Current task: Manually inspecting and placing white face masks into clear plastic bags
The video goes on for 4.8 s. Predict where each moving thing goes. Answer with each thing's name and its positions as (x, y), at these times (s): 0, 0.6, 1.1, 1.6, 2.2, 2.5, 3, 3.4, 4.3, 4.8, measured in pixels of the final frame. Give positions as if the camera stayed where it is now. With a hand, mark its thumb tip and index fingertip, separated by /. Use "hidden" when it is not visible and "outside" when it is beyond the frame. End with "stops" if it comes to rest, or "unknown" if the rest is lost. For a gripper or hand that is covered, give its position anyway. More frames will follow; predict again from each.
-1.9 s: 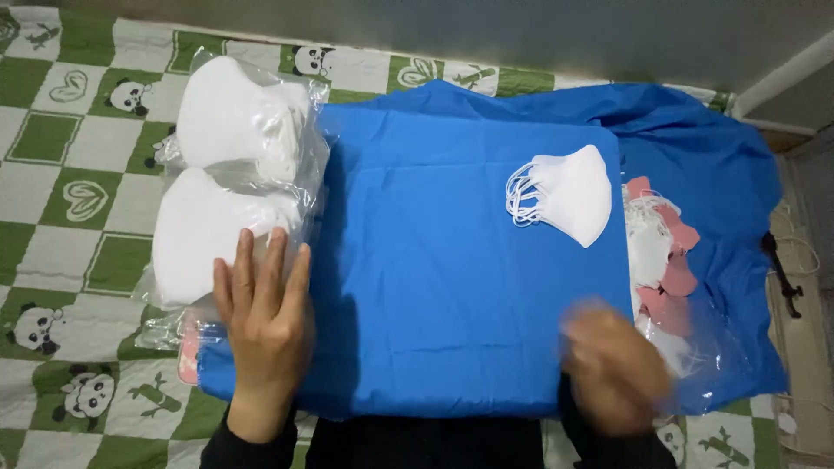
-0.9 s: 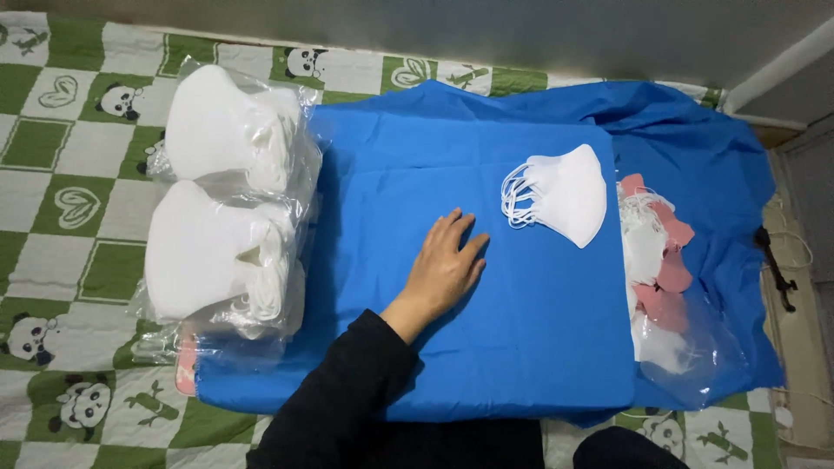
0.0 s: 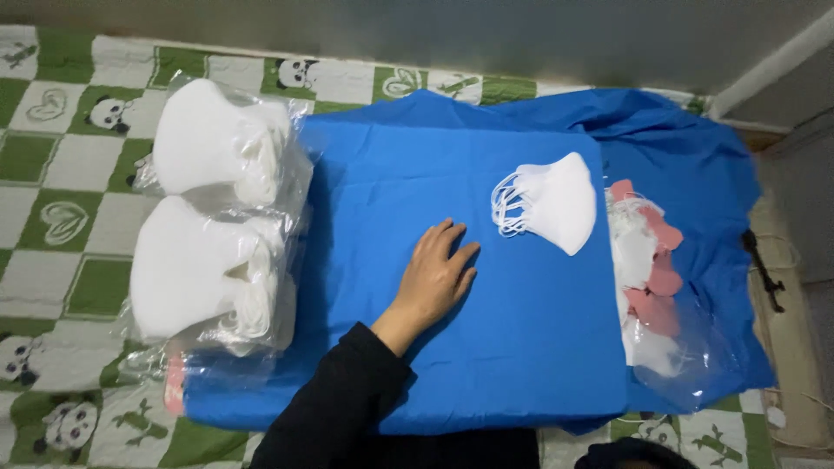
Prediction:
white face mask: (560, 202) (552, 197) (555, 191) (457, 223) (445, 232) (453, 236) (453, 236) (453, 236) hidden hidden
white face mask: hidden hidden hidden (552, 190) (552, 190) (552, 190) (546, 190) (552, 193) (446, 233) (446, 235)
left hand: (471, 266)/(474, 243) (470, 264)/(474, 242) (472, 265)/(473, 229) (431, 243)/(406, 190) (396, 224)/(394, 212) (412, 222)/(403, 198) (422, 230)/(419, 211) (451, 239)/(443, 208) (392, 228)/(399, 219) (385, 230)/(393, 220)
right hand: (643, 365)/(646, 337) (560, 228)/(596, 203) (583, 211)/(592, 206) (490, 243)/(494, 216) (474, 246)/(468, 228) (560, 211)/(591, 194) (553, 220)/(583, 203) (578, 223)/(584, 178) (472, 240)/(467, 217) (465, 241)/(464, 227)

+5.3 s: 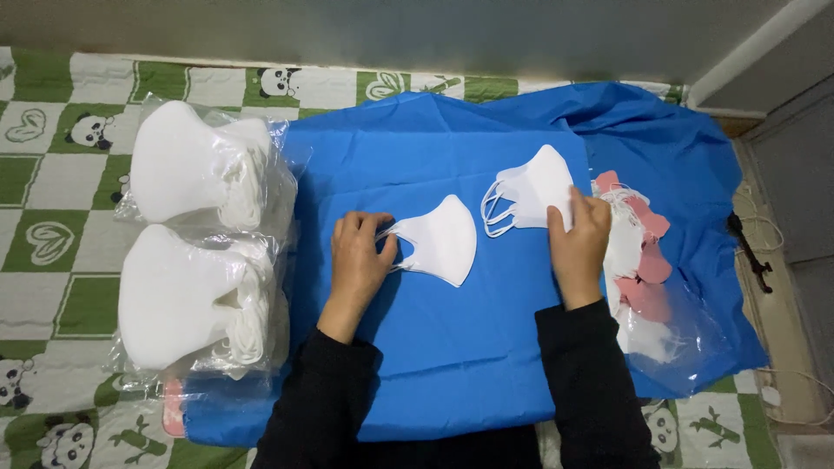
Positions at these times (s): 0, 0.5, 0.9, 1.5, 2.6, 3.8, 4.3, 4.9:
white face mask: (538, 188) (542, 192) (546, 196) (533, 210) (439, 241) (444, 260) (444, 260) hidden
white face mask: hidden hidden hidden (545, 186) (545, 186) (529, 210) (478, 217) (437, 239)
left hand: (392, 239)/(390, 223) (394, 234)/(389, 220) (396, 233)/(390, 220) (434, 243)/(412, 202) (386, 246)/(389, 226) (400, 250)/(389, 224) (434, 261)/(410, 199) (386, 239)/(388, 223)
right hand: (548, 208)/(567, 189) (549, 217)/(577, 196) (573, 210)/(584, 191) (569, 221)/(573, 216) (467, 256)/(461, 225) (560, 223)/(565, 214) (505, 242)/(523, 192) (465, 259)/(466, 219)

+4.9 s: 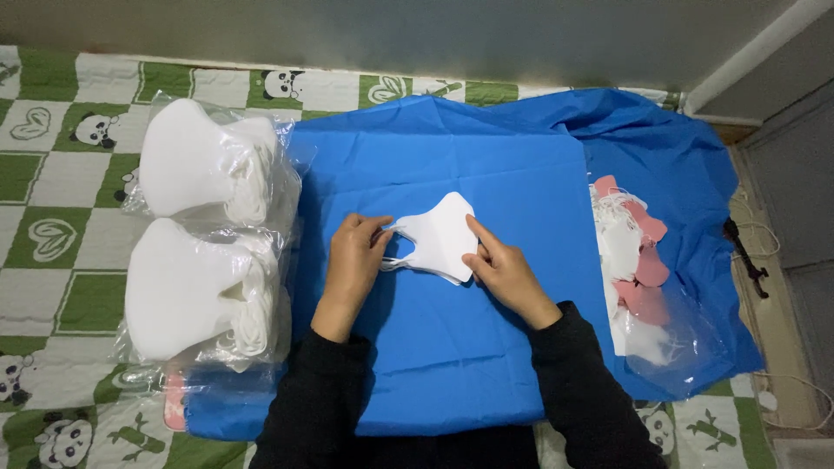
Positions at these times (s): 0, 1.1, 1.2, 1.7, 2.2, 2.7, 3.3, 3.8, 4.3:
bunch of white face masks: (618, 238) (618, 238) (618, 238) (647, 210) (630, 214) (636, 199) (644, 184) (579, 195) (570, 205)
right hand: (467, 257)/(469, 218) (622, 256)/(634, 251) (610, 254)/(624, 252) (600, 192)/(624, 202) (582, 195)/(589, 199) (636, 208)/(654, 198) (637, 187)/(657, 165) (561, 206)/(580, 176) (528, 218)/(546, 193)

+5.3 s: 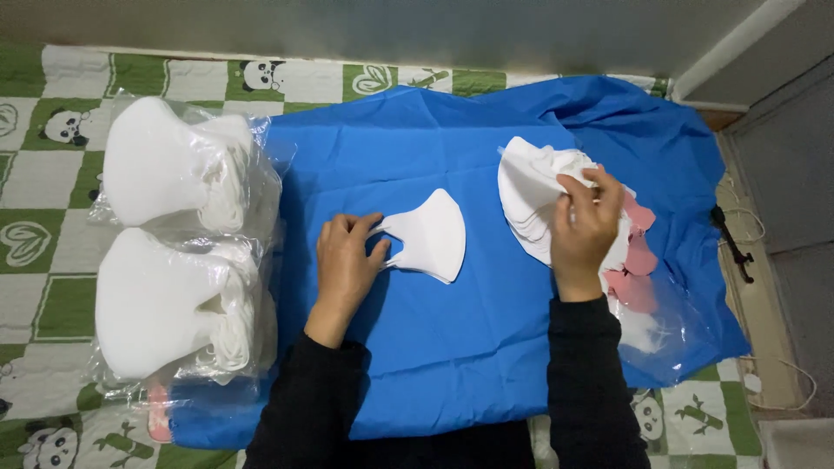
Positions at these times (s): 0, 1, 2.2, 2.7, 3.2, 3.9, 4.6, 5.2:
white face mask: (543, 172) (426, 233) (428, 230) (428, 230) (428, 230) (428, 230) hidden hidden
white face mask: hidden (533, 172) (533, 172) (533, 172) (545, 167) (452, 270) (434, 229) (428, 233)
left hand: (385, 245)/(379, 219) (395, 239)/(385, 218) (383, 242)/(378, 220) (386, 242)/(378, 219) (390, 240)/(377, 216) (426, 276)/(428, 237) (379, 233)/(381, 215) (369, 239)/(380, 218)
right hand: (567, 194)/(555, 180) (463, 236)/(465, 199) (499, 210)/(507, 189) (507, 205)/(529, 184) (564, 186)/(552, 182) (504, 248)/(482, 243) (466, 232)/(464, 205) (454, 244)/(459, 212)

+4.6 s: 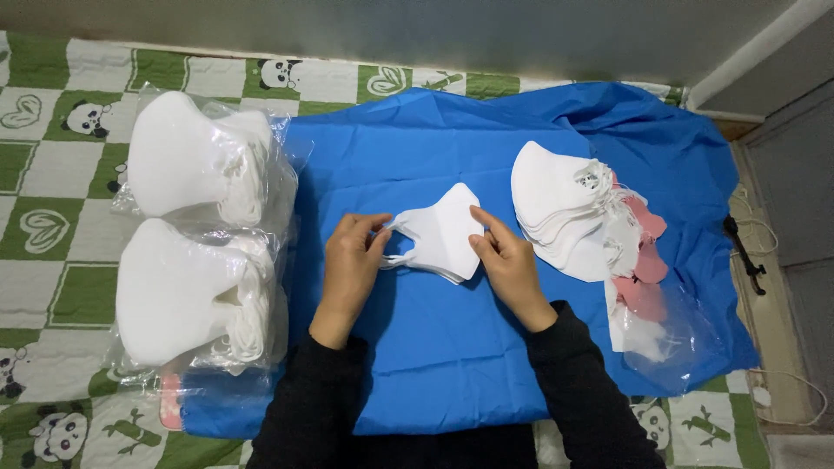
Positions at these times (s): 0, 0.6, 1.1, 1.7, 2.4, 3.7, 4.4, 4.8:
white face mask: (546, 181) (546, 181) (546, 181) (544, 182) (519, 281) (438, 233) stops
left hand: (388, 234)/(391, 217) (378, 240)/(390, 220) (391, 245)/(388, 219) (393, 247)/(386, 218) (410, 242)/(403, 192) (384, 238)/(383, 215) (393, 242)/(379, 211) (394, 242)/(379, 212)
right hand: (475, 236)/(473, 209) (462, 247)/(467, 216) (519, 217)/(537, 191) (545, 207)/(546, 196) (546, 241)/(543, 234) (460, 231)/(462, 206) (512, 209)/(536, 184) (513, 213)/(535, 191)

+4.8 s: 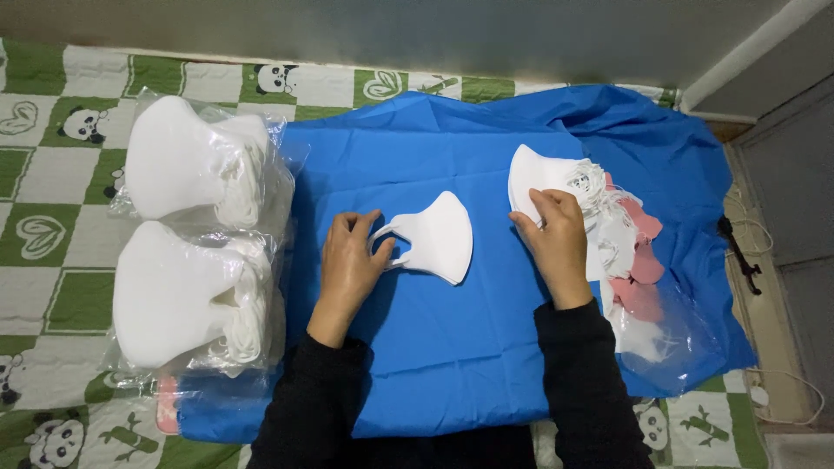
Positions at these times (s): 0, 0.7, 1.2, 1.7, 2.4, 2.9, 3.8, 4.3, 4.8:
white face mask: (538, 179) (535, 194) (448, 260) (442, 234) (434, 241) (437, 234) stops
white face mask: hidden hidden (542, 186) (542, 186) (542, 186) (542, 186) (542, 182) (546, 177) (475, 283)
left hand: (392, 245)/(377, 215) (402, 233)/(391, 200) (424, 257)/(419, 249) (388, 237)/(385, 225) (376, 244)/(382, 229) (389, 248)/(378, 220) (393, 249)/(378, 219) (394, 245)/(378, 216) (432, 274)/(417, 205)
right hand: (509, 215)/(531, 192) (557, 214)/(552, 213) (499, 239)/(482, 215) (477, 234)/(478, 205) (462, 241)/(462, 215) (508, 217)/(525, 193) (537, 206)/(541, 197) (557, 205)/(554, 198) (527, 263)/(537, 272)

